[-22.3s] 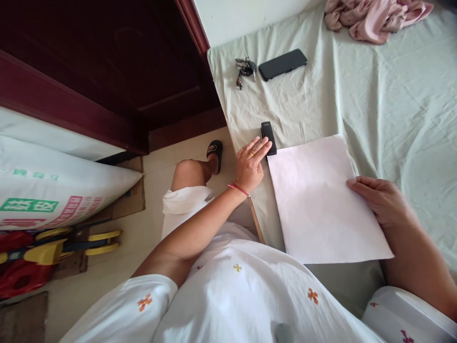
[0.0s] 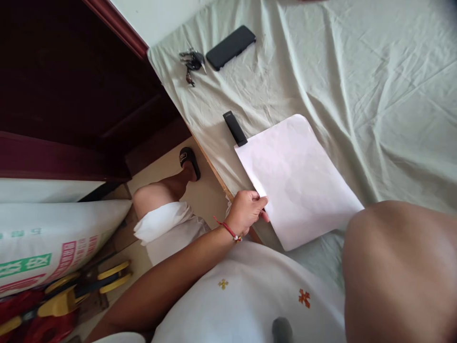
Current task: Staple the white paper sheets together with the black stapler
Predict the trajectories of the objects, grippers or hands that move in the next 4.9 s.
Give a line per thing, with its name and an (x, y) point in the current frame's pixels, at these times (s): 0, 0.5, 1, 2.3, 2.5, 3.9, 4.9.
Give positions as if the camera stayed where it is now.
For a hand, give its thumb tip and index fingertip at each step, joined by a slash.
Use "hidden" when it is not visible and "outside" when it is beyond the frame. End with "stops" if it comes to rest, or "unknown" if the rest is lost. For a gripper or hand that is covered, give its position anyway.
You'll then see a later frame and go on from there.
stack of white paper sheets: (297, 181) (299, 179) (299, 181) (299, 178) (299, 179) (308, 185) (308, 188)
left hand: (270, 198)/(264, 208) (237, 182)/(241, 186) (246, 171)/(254, 168) (253, 172)/(250, 172) (252, 171)/(251, 171) (257, 174)/(253, 169) (245, 164)/(235, 138)

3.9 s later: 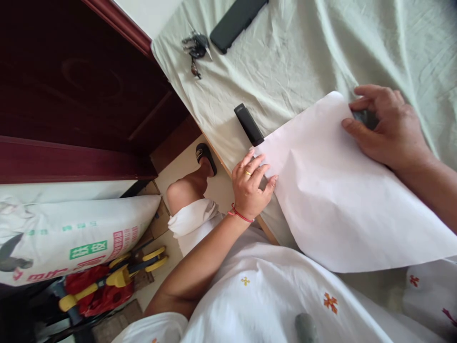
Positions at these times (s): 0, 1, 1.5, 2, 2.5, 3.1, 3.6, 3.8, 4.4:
stack of white paper sheets: (341, 187) (339, 188) (342, 189) (335, 137) (345, 180) (344, 179) stops
left hand: (277, 175)/(272, 169) (263, 165)/(250, 136) (248, 162)/(261, 138) (252, 158)/(243, 135) (267, 172)/(266, 182) (266, 170)/(263, 169) (264, 168)/(261, 157) (261, 168)/(258, 155) (246, 165)/(251, 156)
right hand: (343, 123)/(351, 92) (346, 123)/(360, 129) (346, 124)/(358, 128) (387, 90)/(398, 107) (359, 117)/(351, 124) (349, 129)/(344, 122) (345, 126)/(348, 113) (344, 128)/(341, 120) (347, 126)/(340, 121)

